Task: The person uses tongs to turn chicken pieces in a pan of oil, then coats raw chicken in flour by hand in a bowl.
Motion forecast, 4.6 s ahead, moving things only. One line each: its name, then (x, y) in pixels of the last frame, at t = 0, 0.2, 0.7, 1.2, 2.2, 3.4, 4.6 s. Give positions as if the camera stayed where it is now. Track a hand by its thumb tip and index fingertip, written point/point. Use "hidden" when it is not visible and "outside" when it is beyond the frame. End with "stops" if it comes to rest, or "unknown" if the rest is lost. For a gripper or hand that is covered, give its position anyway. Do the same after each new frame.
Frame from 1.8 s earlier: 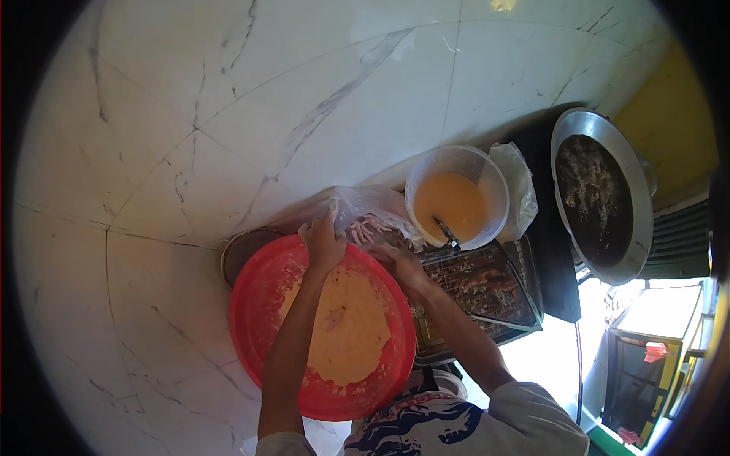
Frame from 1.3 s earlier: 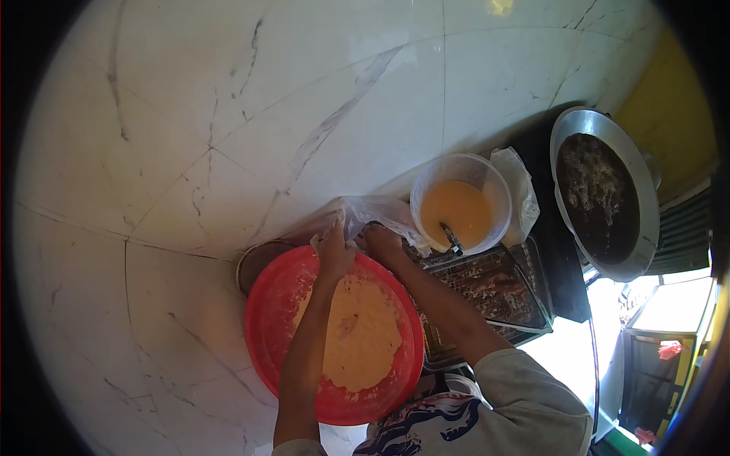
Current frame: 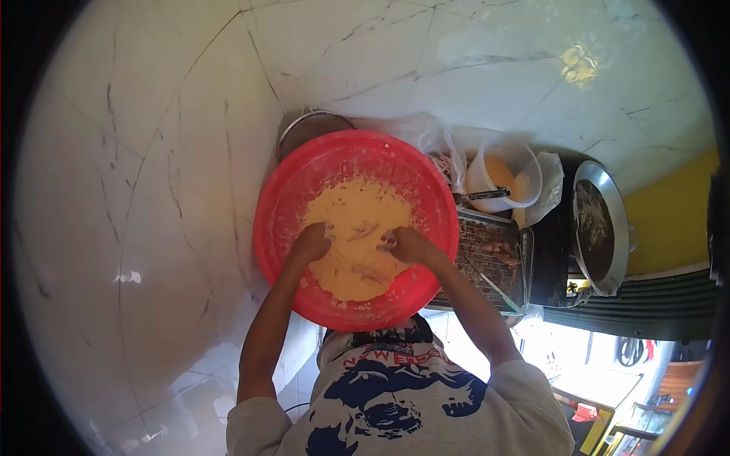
raw chicken foot: (371, 274) (371, 274) (361, 284) (362, 284) (358, 283) (363, 281) hidden
left hand: (332, 236)/(330, 225) (338, 250)/(331, 248) (355, 299)/(356, 280) (358, 298)/(353, 282) (352, 290)/(351, 278) (355, 294)/(356, 279) (349, 284)/(344, 272)
right hand: (380, 248)/(386, 242) (377, 239)/(380, 233) (368, 298)/(370, 281) (369, 299)/(369, 287) (367, 294)/(365, 277) (373, 294)/(370, 276) (385, 262)/(390, 255)

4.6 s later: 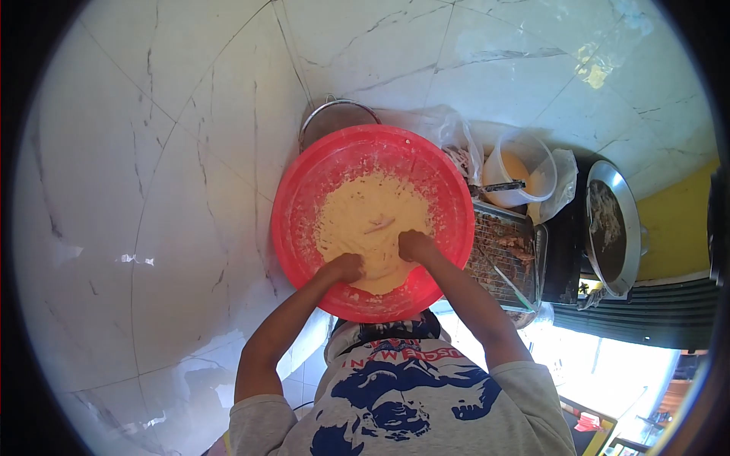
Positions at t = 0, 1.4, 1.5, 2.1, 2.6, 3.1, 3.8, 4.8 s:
left hand: (364, 274)/(360, 262) (364, 296)/(368, 285) (362, 289)/(361, 280) (366, 279)/(371, 266) (366, 282)/(370, 272) (364, 284)/(367, 271) (364, 292)/(364, 282) (362, 294)/(367, 280)
right hand: (401, 253)/(406, 246) (385, 292)/(388, 282) (382, 281)/(383, 269) (384, 278)/(389, 263) (381, 284)/(387, 269) (387, 282)/(388, 267) (381, 299)/(384, 283) (380, 297)/(382, 283)

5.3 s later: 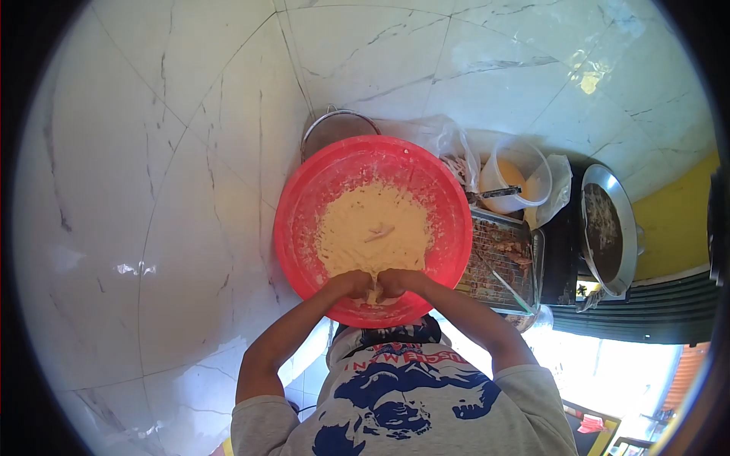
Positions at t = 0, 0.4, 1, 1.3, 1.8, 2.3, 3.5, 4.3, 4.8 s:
raw chicken foot: (379, 233) (379, 233) (379, 233) (379, 233) (379, 233) (390, 226) (376, 274) (379, 286) (377, 288)
raw chicken foot: (374, 291) (375, 289) (371, 262) (384, 237) (396, 213) hidden hidden hidden hidden
left hand: (365, 300)/(369, 287) (367, 298)/(365, 288) (365, 271)/(371, 267) (354, 257)/(353, 250) (347, 246)/(342, 239) (327, 214)/(315, 226) (360, 286)/(370, 268) (370, 297)/(372, 286) (369, 299)/(375, 288)
right hand: (379, 303)/(383, 291) (380, 300)/(387, 288) (380, 273)/(385, 264) (383, 241)/(382, 237) (404, 207)/(403, 204) (389, 206)/(393, 207) (384, 282)/(383, 277) (388, 296)/(389, 283) (385, 299)/(383, 286)

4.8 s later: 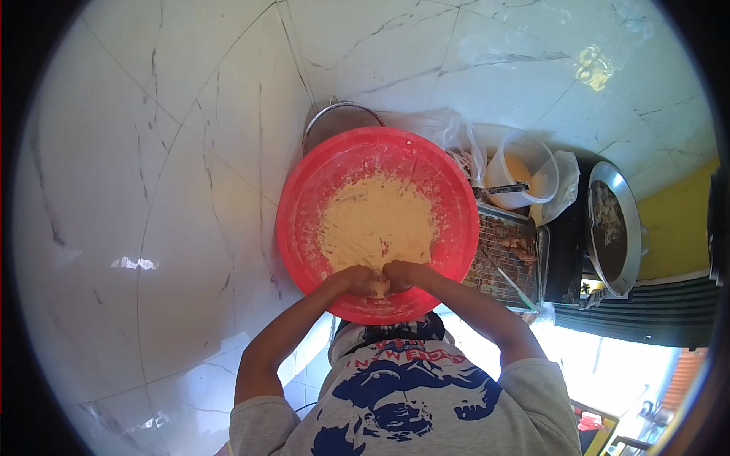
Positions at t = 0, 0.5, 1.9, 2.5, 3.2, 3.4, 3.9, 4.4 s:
raw chicken foot: (380, 284) (378, 285) (379, 274) (379, 269) (377, 274) (377, 285) stops
left hand: (371, 295)/(378, 283) (370, 297)/(369, 288) (367, 288)/(368, 280) (368, 281)/(369, 270) (366, 285)/(369, 264) (368, 299)/(371, 283) stops
right hand: (388, 296)/(386, 282) (383, 296)/(385, 284) (385, 290)/(387, 280) (382, 281)/(382, 271) (386, 285)/(391, 272) (385, 298)/(388, 287) (384, 296)/(388, 285) (387, 291)/(388, 281)

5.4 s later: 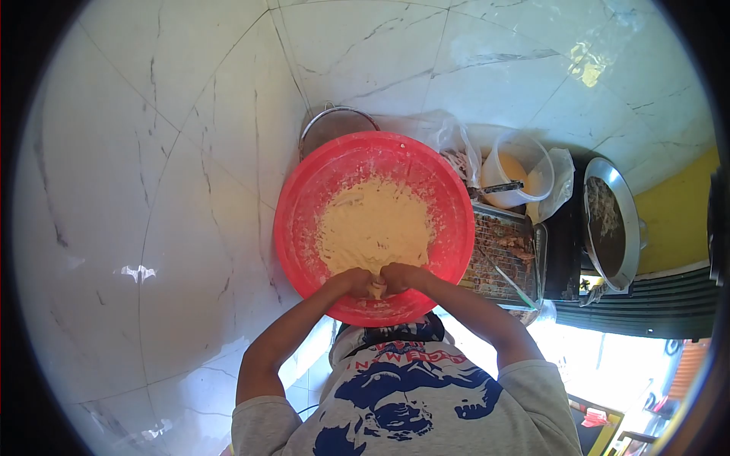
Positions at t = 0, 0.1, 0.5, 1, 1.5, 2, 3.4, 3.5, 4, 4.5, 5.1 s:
left hand: (370, 298)/(371, 287) (371, 298)/(371, 287) (368, 298)/(370, 286) (364, 289)/(369, 276) (369, 288)/(371, 277) (371, 289)/(373, 274) (367, 299)/(368, 289) (366, 291)/(367, 279) (370, 293)/(368, 283) (369, 285)/(365, 272) (375, 297)/(382, 282)

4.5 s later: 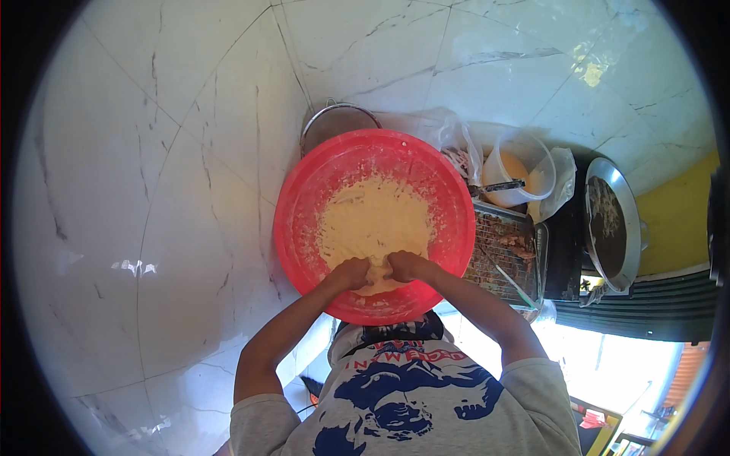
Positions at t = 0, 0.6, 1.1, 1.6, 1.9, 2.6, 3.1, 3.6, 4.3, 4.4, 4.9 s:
raw chicken foot: (379, 271) (381, 280) (380, 280) (382, 271) (383, 287) (385, 273) (384, 277) (378, 270) (379, 281) (380, 284) (381, 287)
left hand: (369, 282)/(365, 270) (374, 294)/(382, 280) (370, 292)/(370, 284) (372, 283)/(373, 271) (372, 304)/(377, 292) (373, 287)/(376, 270) (375, 294)/(374, 283) (367, 282)/(367, 265) (370, 294)/(372, 285) (367, 296)/(371, 287) (374, 301)/(380, 287)
right hand: (384, 282)/(387, 271) (393, 293)/(394, 280) (389, 289)/(389, 275) (387, 277)/(392, 267) (392, 298)/(395, 295) (401, 270)/(399, 263) (399, 277)/(392, 269) (397, 265)/(395, 259) (389, 298)/(389, 281) stops

